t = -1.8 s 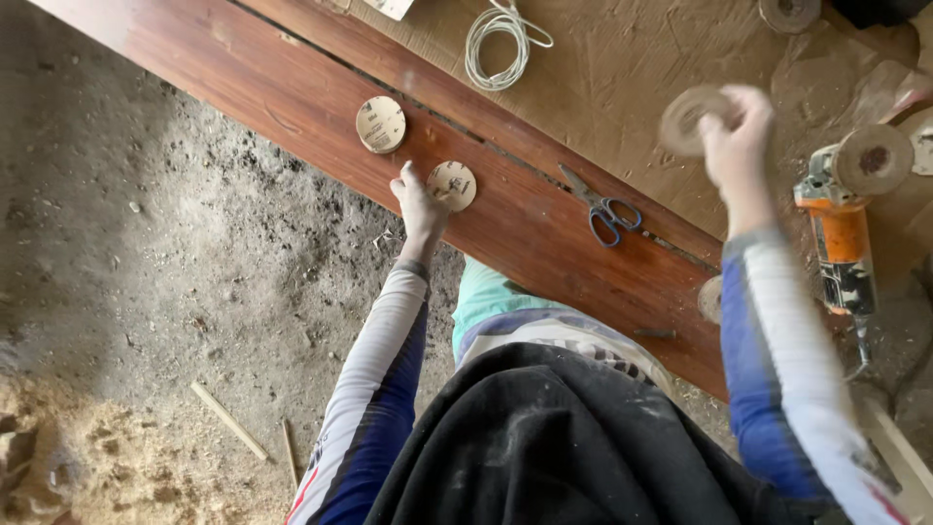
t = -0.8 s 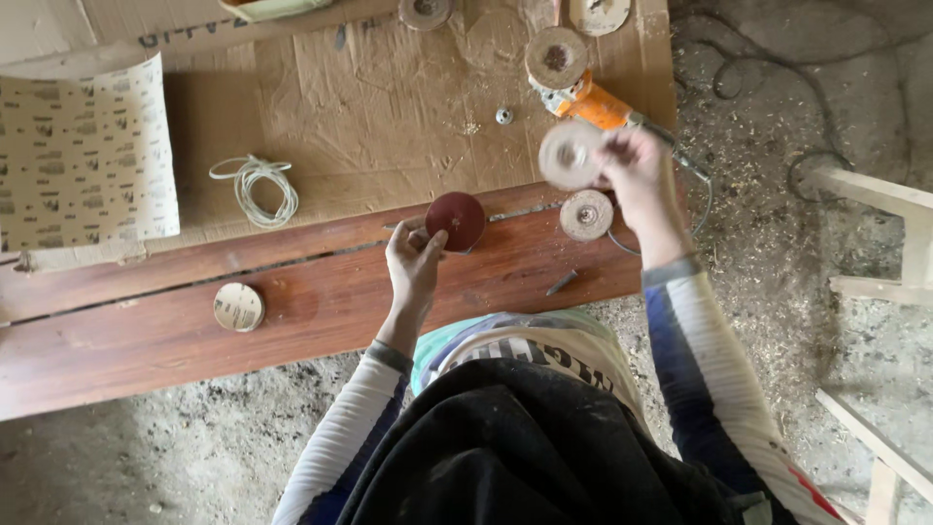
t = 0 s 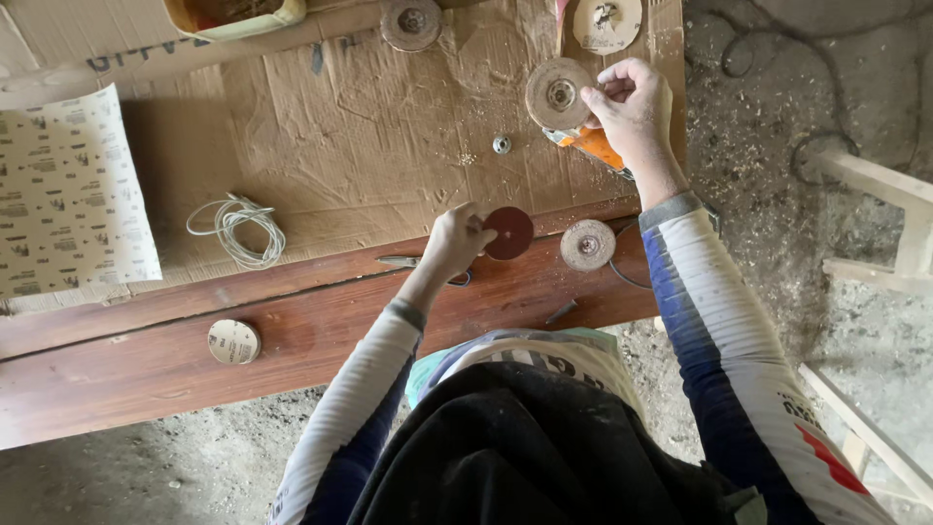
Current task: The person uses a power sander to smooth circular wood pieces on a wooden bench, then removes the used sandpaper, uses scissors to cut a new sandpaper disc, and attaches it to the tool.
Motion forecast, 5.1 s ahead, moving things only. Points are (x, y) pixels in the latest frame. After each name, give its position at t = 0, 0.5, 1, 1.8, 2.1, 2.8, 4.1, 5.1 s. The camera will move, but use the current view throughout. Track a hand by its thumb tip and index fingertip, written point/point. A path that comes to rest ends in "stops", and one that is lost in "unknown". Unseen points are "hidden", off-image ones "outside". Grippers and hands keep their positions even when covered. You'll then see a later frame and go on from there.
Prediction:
dark red sandpaper disc: (507, 233) (465, 196) (405, 286) (398, 331) stops
worn beige backing disc: (560, 93) (557, 101) (537, 236) (511, 250) (517, 249) (516, 259) (516, 256) (517, 251)
orange angle grinder: (598, 144) (594, 143) (575, 274) (553, 273) (543, 290) (551, 316) (550, 307) (552, 302)
left hand: (490, 233)/(483, 220) (449, 187)/(452, 165) (385, 285)/(381, 275) (560, 312)/(560, 300) (475, 322)/(469, 324) (504, 261)/(499, 238) (507, 256)/(499, 234) (501, 242)/(493, 227)
right hand: (587, 91)/(596, 85) (585, 163)/(609, 121) (567, 291)/(581, 252) (547, 284)/(558, 253) (534, 303)/(553, 260) (526, 260)/(519, 234) (528, 235)/(521, 229) (528, 242)/(539, 237)

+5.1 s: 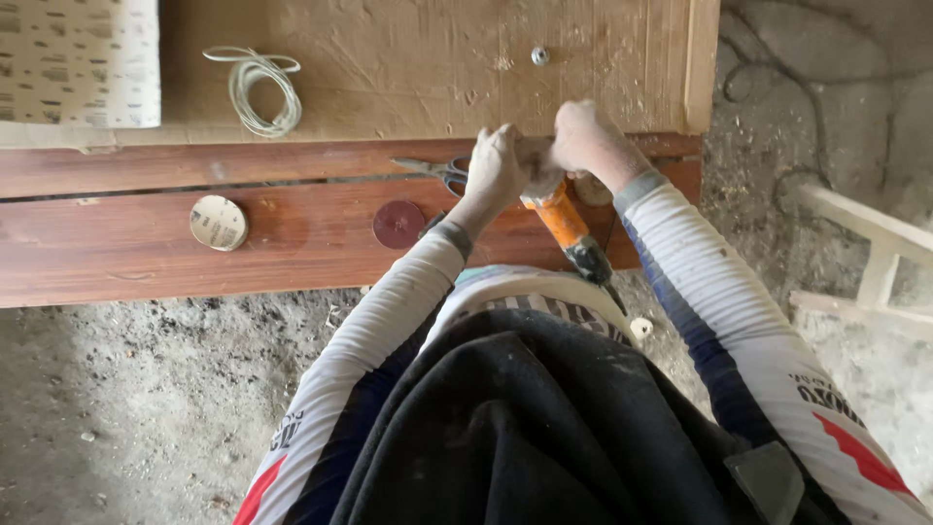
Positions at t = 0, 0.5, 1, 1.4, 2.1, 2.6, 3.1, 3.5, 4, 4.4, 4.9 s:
dark red sandpaper disc: (398, 223) (394, 223) (478, 186) (538, 163) (540, 161) (542, 158) (539, 162) (538, 165) (535, 167) (536, 166) (539, 159)
left hand: (523, 154)/(518, 135) (406, 246)/(369, 203) (477, 221)/(459, 159) (523, 172)/(517, 142) (527, 167)/(518, 141) (528, 169)/(519, 137) (526, 170)/(525, 139) (528, 167)/(523, 152) (526, 173)/(504, 154) (526, 165)/(518, 147) (531, 170)/(528, 148)
right hand: (552, 154)/(562, 153) (542, 142)/(572, 145) (549, 178)/(544, 164) (550, 163)/(559, 147) (546, 169)/(558, 152) (540, 164)/(557, 153) (540, 163)/(552, 151) (548, 168)/(565, 155) (540, 166)/(560, 158) (537, 165)/(558, 154) (540, 78)/(546, 55)

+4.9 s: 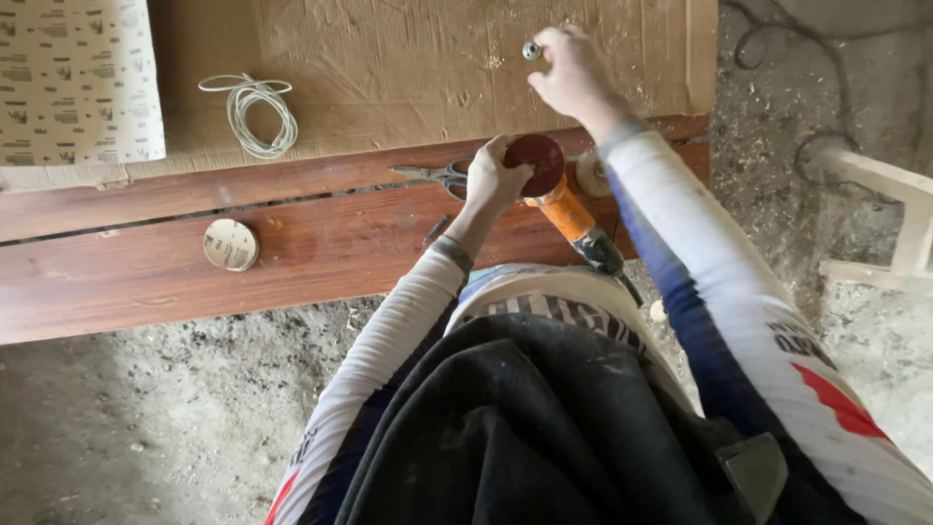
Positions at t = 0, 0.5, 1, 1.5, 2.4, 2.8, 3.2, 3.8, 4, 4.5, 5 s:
small metal lock nut: (532, 51) (562, 116) (538, 176) (536, 172) (528, 177) (531, 173) (520, 178) (537, 172) (537, 168) (536, 160) (536, 152)
left hand: (528, 175)/(523, 153) (528, 177)/(523, 151) (530, 176)/(526, 150) (531, 178)/(519, 140) (527, 190)/(502, 170) (567, 190)/(523, 181) (557, 187)/(524, 182) (551, 182)/(522, 178) (550, 179)/(520, 174) (552, 188)/(529, 181) (554, 185)/(528, 179)
right hand: (530, 81)/(534, 58) (573, 133)/(560, 113) (544, 178)/(545, 165) (537, 171)/(557, 148) (523, 165)/(521, 155) (534, 174)/(532, 149) (524, 180)/(509, 157) (534, 172)/(536, 139) (536, 156)/(529, 151) (550, 161)/(529, 146) (518, 118)/(506, 95)

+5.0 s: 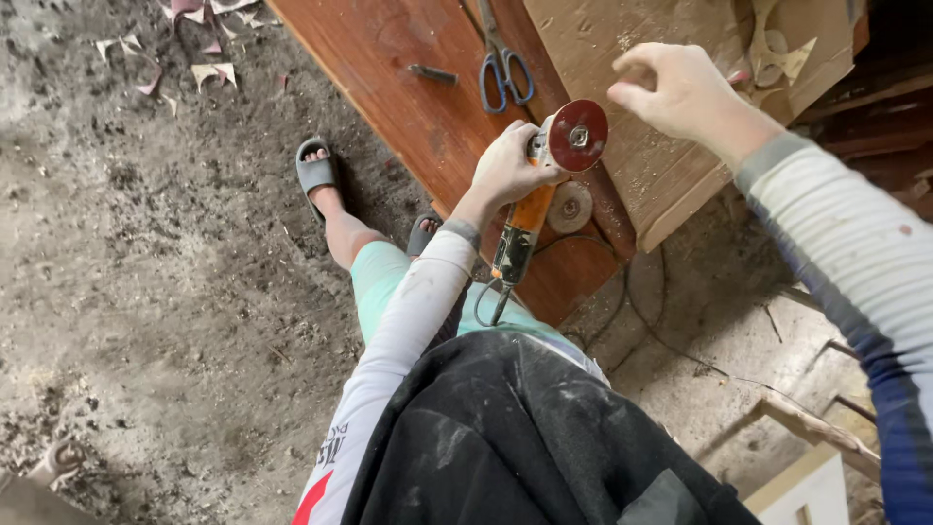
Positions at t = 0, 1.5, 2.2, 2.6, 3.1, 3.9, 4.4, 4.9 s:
pale yellow printed disc: hidden (593, 136) (593, 142) (592, 162) (576, 162) (572, 124) (573, 130) (569, 132)
right hand: (617, 94)/(621, 71) (586, 148)/(586, 97) (590, 135)/(572, 114) (588, 141)/(597, 130) (579, 142)/(573, 115) (580, 141)/(576, 124) (582, 132)/(573, 111) (566, 128)/(557, 115)

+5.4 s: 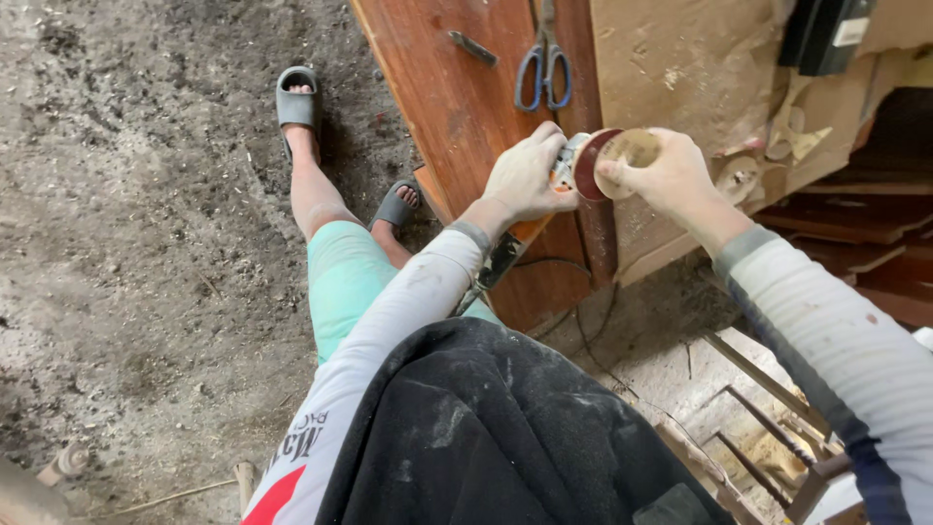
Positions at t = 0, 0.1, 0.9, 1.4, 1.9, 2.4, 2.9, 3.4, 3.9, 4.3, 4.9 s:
pale yellow printed disc: (627, 163) (629, 164) (679, 203) (651, 192) (652, 191) (640, 224) (632, 222) (644, 195) (630, 178) stops
right hand: (603, 172)/(626, 153) (607, 172)/(644, 137) (656, 176)/(666, 175) (633, 177)/(636, 163) (627, 178)/(624, 165) (627, 202)/(621, 184) (621, 198)/(617, 186) (632, 187)/(634, 176) (608, 175)/(625, 161) (608, 170)/(628, 146) (611, 168)/(620, 144)

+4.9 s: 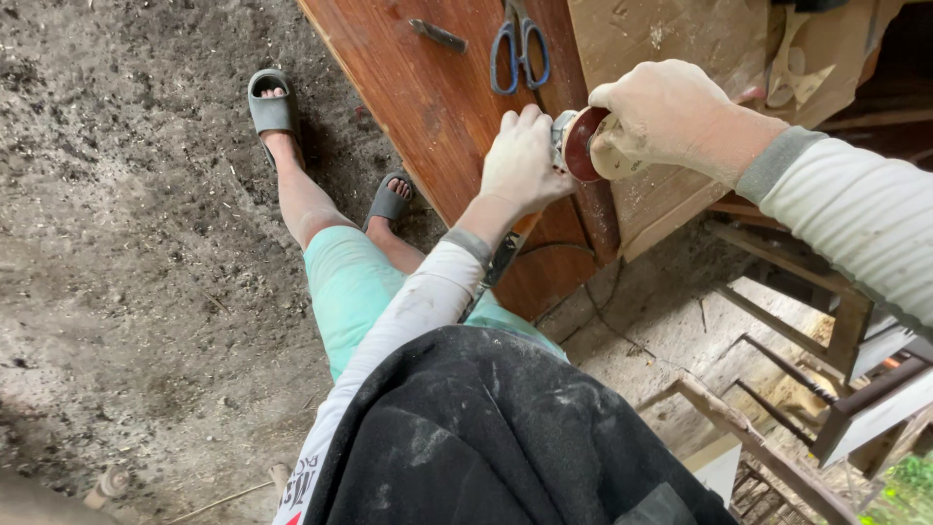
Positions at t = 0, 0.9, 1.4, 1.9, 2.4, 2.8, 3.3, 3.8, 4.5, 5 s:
pale yellow printed disc: (620, 147) (602, 158) (579, 172) (582, 149) (594, 122) (607, 122) (622, 122) (618, 148) (588, 173) (576, 157)
right hand: (600, 143)/(608, 116) (591, 128)/(579, 116) (602, 137)/(591, 124) (590, 151)/(604, 120) (590, 155)/(602, 124) (575, 132)/(562, 119) (594, 144)/(607, 126) (597, 132)/(584, 113) (606, 151)/(603, 125) (604, 142)/(603, 120)

